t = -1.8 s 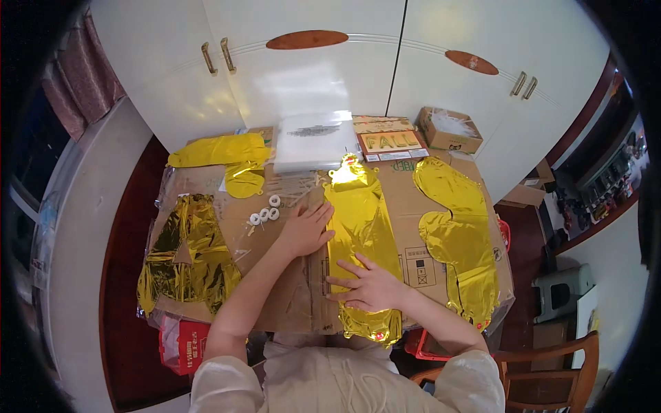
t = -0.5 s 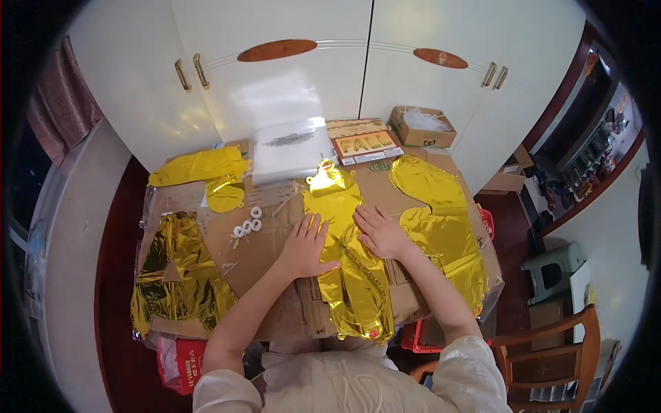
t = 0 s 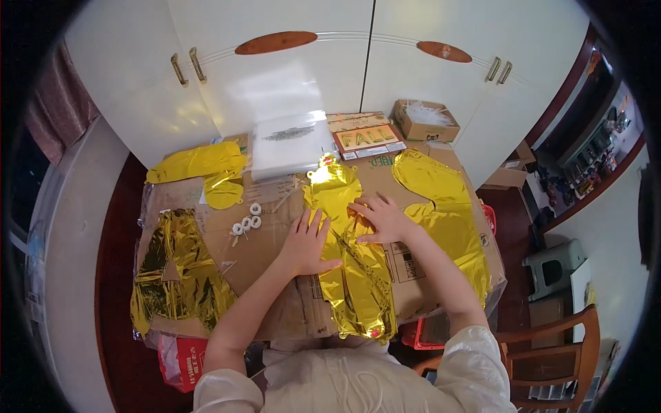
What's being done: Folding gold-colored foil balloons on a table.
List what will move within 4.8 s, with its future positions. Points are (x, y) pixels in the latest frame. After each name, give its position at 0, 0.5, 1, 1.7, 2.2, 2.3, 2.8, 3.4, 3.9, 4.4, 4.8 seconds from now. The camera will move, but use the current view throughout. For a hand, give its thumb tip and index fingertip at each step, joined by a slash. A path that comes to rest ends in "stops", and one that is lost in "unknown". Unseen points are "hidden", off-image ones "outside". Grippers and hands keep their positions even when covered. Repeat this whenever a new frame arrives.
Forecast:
gold foil letter balloon: (349, 248) (350, 248) (349, 253) (350, 284) (350, 288) (350, 288) (344, 252) (343, 255) stops
left hand: (339, 262)/(325, 219) (339, 261)/(326, 218) (328, 306)/(335, 262) (329, 331)/(342, 316) (328, 333)/(346, 321) (327, 334)/(345, 321) (323, 278)/(330, 280) (323, 276)/(328, 274) (317, 283)/(304, 268) (317, 297)/(305, 276) (317, 298)/(307, 280)
right hand: (359, 239)/(353, 205) (360, 223)/(358, 195) (375, 274)/(368, 244) (390, 319)/(374, 306) (390, 313)/(376, 308) (389, 312)/(376, 308) (373, 274)/(376, 271) (380, 278)/(390, 259) (381, 278)/(386, 263) stops

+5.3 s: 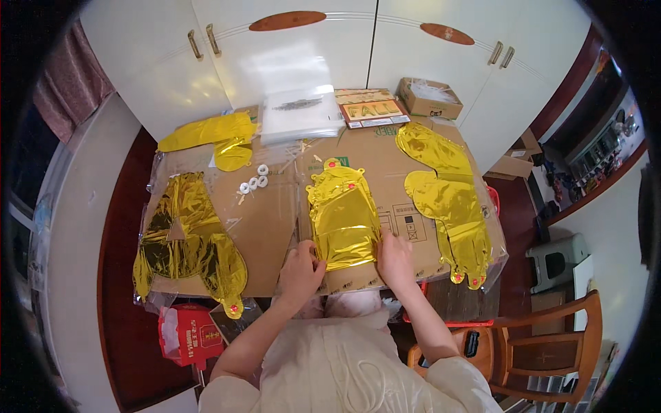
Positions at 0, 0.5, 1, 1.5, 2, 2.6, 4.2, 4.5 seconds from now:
left hand: (323, 262)/(312, 246) (353, 278)/(343, 249) (359, 284)/(342, 245) (315, 248)/(305, 234) (318, 245)/(319, 245) (317, 240)/(319, 246) (316, 249)/(328, 241) (318, 256)/(330, 245)

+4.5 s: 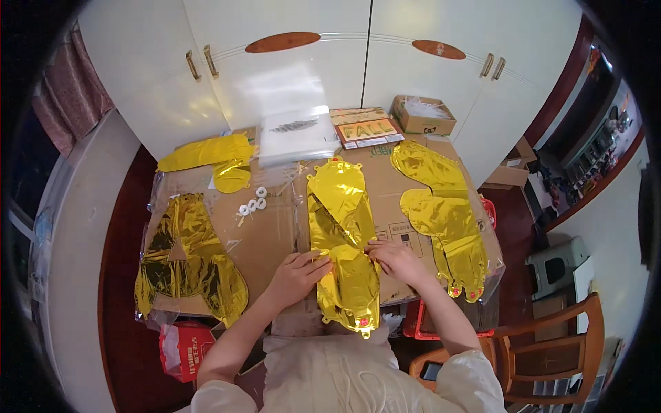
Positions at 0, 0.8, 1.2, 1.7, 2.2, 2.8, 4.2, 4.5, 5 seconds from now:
gold foil letter balloon: (343, 246) (343, 244) (343, 234) (336, 209) stops
left hand: (317, 275)/(328, 265) (310, 268)/(322, 260) (313, 259)/(318, 253) (318, 240)/(317, 247) (318, 240)/(314, 249) (315, 243)/(304, 235) (363, 274)/(353, 239) stops
right hand: (380, 260)/(373, 255) (376, 259)/(371, 254) (376, 253)/(372, 249) (370, 238)/(375, 230) (371, 237)/(376, 225) (371, 237)/(376, 228) (377, 242)/(384, 225) (376, 248)/(384, 231) (376, 240)/(382, 233)

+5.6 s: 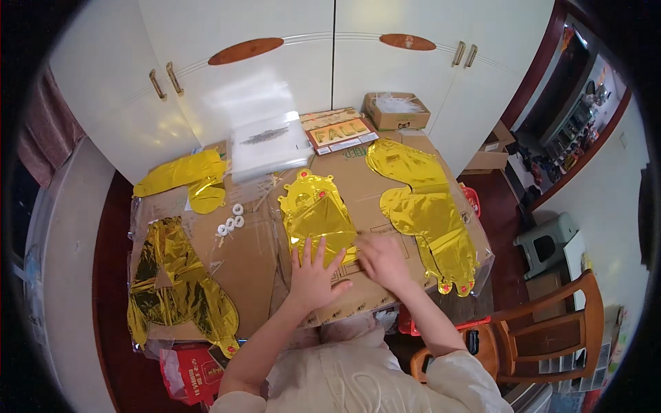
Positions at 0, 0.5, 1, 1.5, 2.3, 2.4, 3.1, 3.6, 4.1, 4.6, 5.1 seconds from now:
left hand: (350, 283)/(342, 251) (351, 283)/(338, 248) (296, 258)/(287, 249) (302, 251)/(297, 256) (296, 245)/(296, 248) (297, 245)/(295, 247) (292, 242)/(289, 235) (298, 246)/(287, 236) (297, 249)/(290, 233) (290, 237)/(286, 226) (288, 264)/(284, 257)
right hand: (358, 255)/(358, 241) (347, 259)/(345, 239) (327, 246)/(322, 221) (324, 248)/(321, 222) (324, 263)/(311, 260) (325, 265)/(308, 263) (327, 267)/(304, 270) stops

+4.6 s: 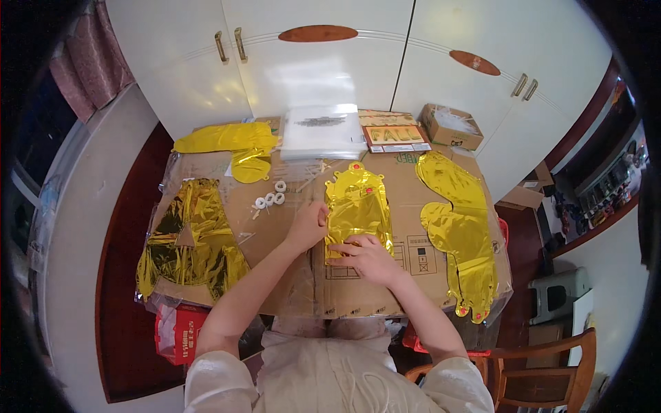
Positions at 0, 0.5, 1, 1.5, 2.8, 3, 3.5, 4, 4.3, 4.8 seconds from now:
gold foil letter balloon: (357, 216) (357, 215) (358, 215) (358, 216) (359, 214) (359, 214) (359, 214) (360, 214) (359, 213) (356, 236)
left hand: (327, 226)/(325, 214) (319, 252)/(317, 244) (329, 246)/(322, 243) (329, 240)/(326, 246) (331, 236)/(330, 232) (330, 235)/(331, 229) (330, 232)/(332, 216) (315, 257)/(329, 246) (315, 247)/(328, 232) (320, 283)/(329, 268)
right hand: (356, 263)/(332, 261) (354, 264)/(331, 257) (354, 262)/(334, 252) (353, 263)/(335, 253) (354, 267)/(330, 260) (354, 267)/(330, 260) (354, 268)/(329, 260) (354, 269)/(330, 260) (354, 269)/(329, 260) (358, 299)/(342, 288)

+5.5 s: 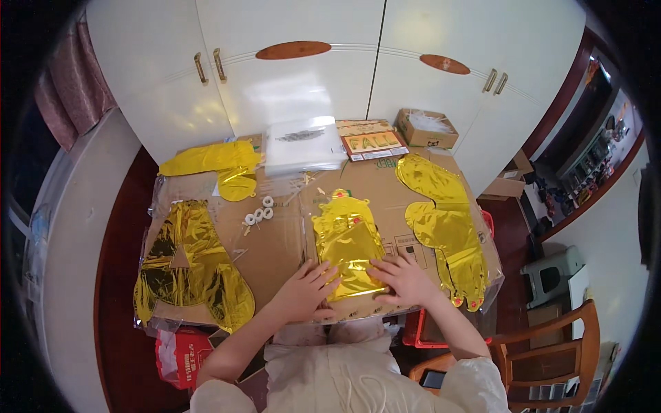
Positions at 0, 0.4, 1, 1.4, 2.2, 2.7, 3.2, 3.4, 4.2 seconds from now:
gold foil letter balloon: (349, 248) (347, 259) (355, 265) (342, 273) (335, 257) stops
left hand: (333, 310)/(336, 279) (328, 307)/(323, 281) (304, 265)/(319, 255) (312, 304)/(329, 275) (315, 305)/(326, 286) (319, 286)/(315, 283) (318, 267)/(309, 272) (317, 266)/(308, 271) (315, 265)/(306, 263)
right hand: (377, 298)/(371, 269) (336, 323)/(337, 299) (355, 242)/(357, 215) (377, 260)/(367, 250) (372, 270)/(360, 264) (370, 276)/(368, 269) (366, 262)/(372, 253) (368, 260)/(376, 248) (367, 256)/(372, 255)

